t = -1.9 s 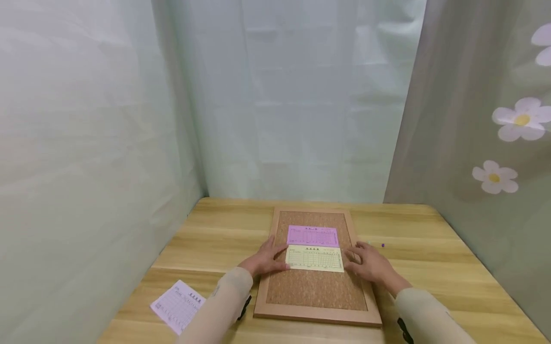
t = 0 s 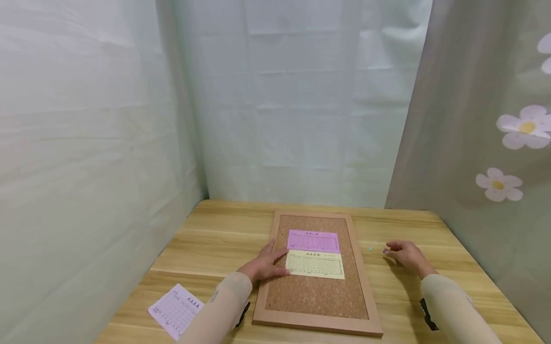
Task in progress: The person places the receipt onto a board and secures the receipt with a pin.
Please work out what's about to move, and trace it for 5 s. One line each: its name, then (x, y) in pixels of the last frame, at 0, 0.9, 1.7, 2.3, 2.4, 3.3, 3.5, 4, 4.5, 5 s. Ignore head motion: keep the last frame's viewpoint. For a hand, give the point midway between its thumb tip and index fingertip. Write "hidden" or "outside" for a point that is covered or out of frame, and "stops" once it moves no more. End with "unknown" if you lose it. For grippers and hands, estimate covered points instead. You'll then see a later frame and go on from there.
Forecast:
purple push pin: (385, 250) hidden hidden hidden hidden (380, 243) (377, 240) (361, 237) (351, 237) (344, 237)
right hand: (378, 249) (376, 252) (375, 253) (375, 252) (375, 252) (373, 244) (370, 241) (353, 239) (343, 238) (336, 239)

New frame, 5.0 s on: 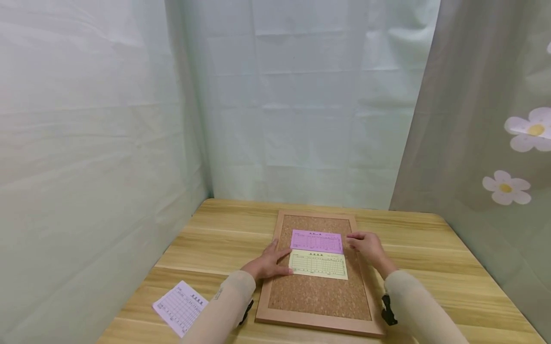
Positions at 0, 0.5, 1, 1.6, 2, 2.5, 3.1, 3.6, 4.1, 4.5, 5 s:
purple push pin: (347, 238) (342, 239) (334, 240) (322, 244) (317, 246) (316, 250) stops
right hand: (339, 240) (333, 241) (325, 242) (312, 246) (308, 249) (306, 252) stops

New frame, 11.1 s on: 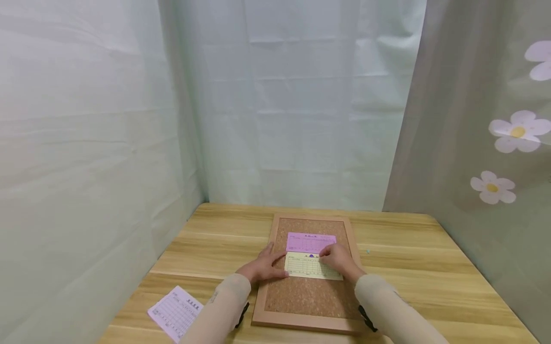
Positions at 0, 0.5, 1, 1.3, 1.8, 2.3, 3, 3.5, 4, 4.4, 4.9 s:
right hand: (311, 260) (315, 261) (333, 257) (339, 262) (340, 271) stops

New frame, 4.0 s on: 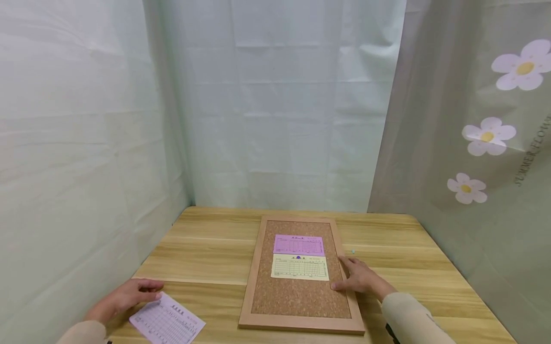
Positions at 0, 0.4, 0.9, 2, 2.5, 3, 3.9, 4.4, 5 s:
white paper receipt: (167, 321) (168, 322) (169, 321) (188, 295) (190, 282) (205, 268) (235, 257) (252, 261) (261, 266)
left hand: (152, 291) (151, 294) (151, 298) (159, 282) (167, 263) (179, 253) (207, 246) (222, 249) (231, 253)

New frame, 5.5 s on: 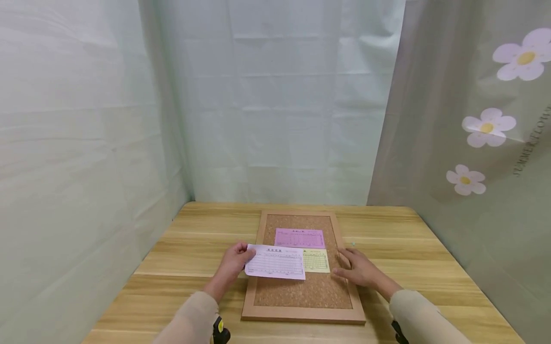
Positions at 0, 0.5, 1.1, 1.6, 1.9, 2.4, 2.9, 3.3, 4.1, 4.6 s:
white paper receipt: (275, 262) (289, 272) (298, 282) (302, 286) stops
left hand: (245, 252) (259, 260) (267, 270) (271, 274) (268, 270) (267, 272) (266, 278) (267, 287) stops
right hand: (327, 259) (317, 264) (315, 276) (314, 290) (314, 291) (315, 291) (315, 291) (314, 290) (324, 280) (340, 265)

